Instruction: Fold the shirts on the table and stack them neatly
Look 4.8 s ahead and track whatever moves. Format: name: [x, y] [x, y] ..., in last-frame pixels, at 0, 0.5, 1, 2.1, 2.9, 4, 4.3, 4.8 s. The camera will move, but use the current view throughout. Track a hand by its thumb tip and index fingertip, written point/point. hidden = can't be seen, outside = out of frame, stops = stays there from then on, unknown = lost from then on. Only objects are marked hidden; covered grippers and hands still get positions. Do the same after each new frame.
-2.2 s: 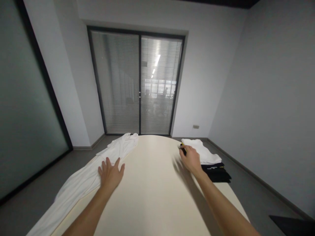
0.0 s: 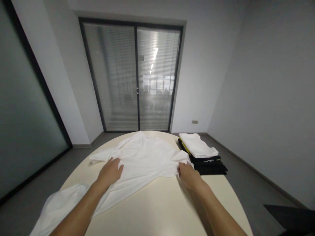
loose white T-shirt: [130, 172] [136, 173] [137, 171] [141, 172] [144, 171] [148, 177] [147, 176] [141, 176]
left hand: [122, 165]/[121, 161] [131, 171]/[126, 170] [132, 172]/[131, 163] [117, 163]/[124, 156] [130, 169]/[124, 176] [131, 176]/[126, 186] [137, 181]/[137, 167] [120, 171]/[115, 168]
right hand: [181, 170]/[179, 169] [172, 167]/[177, 166] [162, 169]/[166, 161] [171, 165]/[169, 155] [158, 179]/[162, 163] [173, 202]/[167, 169] [161, 189]/[165, 169] [164, 225]/[163, 174]

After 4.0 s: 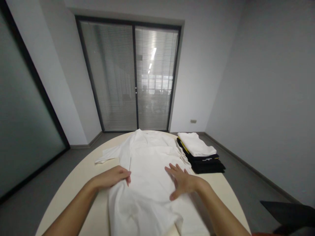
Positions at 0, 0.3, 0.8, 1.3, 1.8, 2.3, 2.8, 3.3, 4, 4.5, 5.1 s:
loose white T-shirt: [148, 176] [147, 176] [140, 175] [141, 175] [141, 177] [138, 178] [137, 178] [136, 173] [134, 179] [128, 173] [125, 176]
left hand: [130, 175]/[126, 185] [136, 181]/[137, 167] [119, 171]/[115, 168] [132, 169]/[127, 162] [143, 154]/[136, 149] [124, 163]/[118, 157] [130, 159]/[124, 154] [129, 152]/[123, 147] [128, 163]/[124, 155] [122, 156]/[116, 150] [122, 158]/[117, 152]
right hand: [173, 200]/[166, 168] [160, 188]/[164, 168] [164, 223]/[162, 173] [153, 184]/[157, 168] [152, 182]/[155, 167] [149, 187]/[154, 169] [147, 196]/[155, 176] [147, 166]/[154, 155] [146, 186]/[155, 169] [141, 162]/[147, 152] [145, 164]/[149, 154]

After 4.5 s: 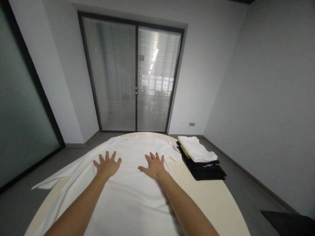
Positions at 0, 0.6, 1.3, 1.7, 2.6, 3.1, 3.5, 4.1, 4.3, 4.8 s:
loose white T-shirt: [125, 177] [123, 180] [122, 179] [127, 183] [127, 183] [127, 183] [127, 184] [129, 182] [131, 182] [132, 181]
left hand: [120, 158]/[114, 152] [120, 161]/[115, 154] [119, 160]/[113, 153] [134, 159]/[130, 151] [137, 162]/[133, 153] unknown
right hand: [140, 167]/[147, 155] [144, 169]/[149, 158] [143, 166]/[148, 156] [148, 161]/[150, 154] [170, 152]/[173, 152] [173, 154]/[173, 146] [172, 155]/[175, 154] [170, 150]/[168, 141] [160, 155]/[153, 141] [153, 158]/[150, 152]

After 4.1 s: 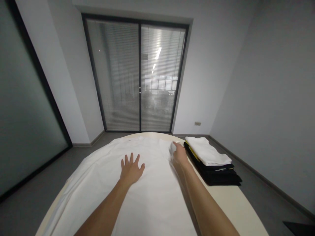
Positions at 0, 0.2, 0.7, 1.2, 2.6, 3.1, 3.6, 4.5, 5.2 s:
loose white T-shirt: [134, 186] [136, 186] [137, 185] [137, 185] [136, 186] [137, 186] [137, 186] [140, 188] [140, 186]
right hand: [177, 153]/[174, 142] [167, 157]/[158, 143] [158, 160]/[156, 154] [153, 162]/[153, 157] [168, 154]/[172, 155] [171, 152]/[171, 148] [156, 159]/[159, 151] [161, 151]/[165, 146] [173, 151]/[179, 151]

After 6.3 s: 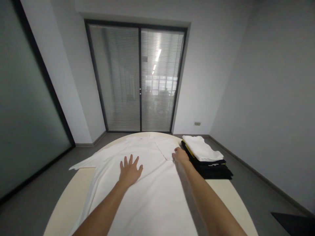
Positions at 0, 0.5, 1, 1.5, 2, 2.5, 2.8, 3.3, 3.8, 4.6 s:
loose white T-shirt: [139, 181] [140, 182] [135, 185] [136, 186] [144, 179] [147, 175] [148, 178] [150, 183] [151, 182] [147, 181]
right hand: [175, 154]/[175, 151] [170, 146]/[166, 142] [146, 165]/[148, 155] [147, 163]/[149, 159] [154, 157]/[156, 152] [159, 157]/[161, 154] [170, 170]/[174, 164] [191, 196]/[181, 174] [181, 196]/[167, 169] [174, 173]/[178, 175]

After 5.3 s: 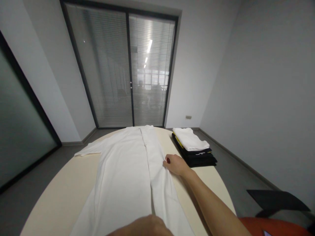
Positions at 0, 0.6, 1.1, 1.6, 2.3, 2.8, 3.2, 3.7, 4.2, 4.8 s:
right hand: [165, 162]/[167, 164] [164, 161]/[168, 164] [162, 160]/[165, 160] [151, 171]/[152, 173] [153, 183]/[145, 184] [150, 170]/[145, 169] [147, 168]/[145, 168] [146, 171]/[141, 165] [145, 167]/[144, 168] [145, 173]/[143, 162]

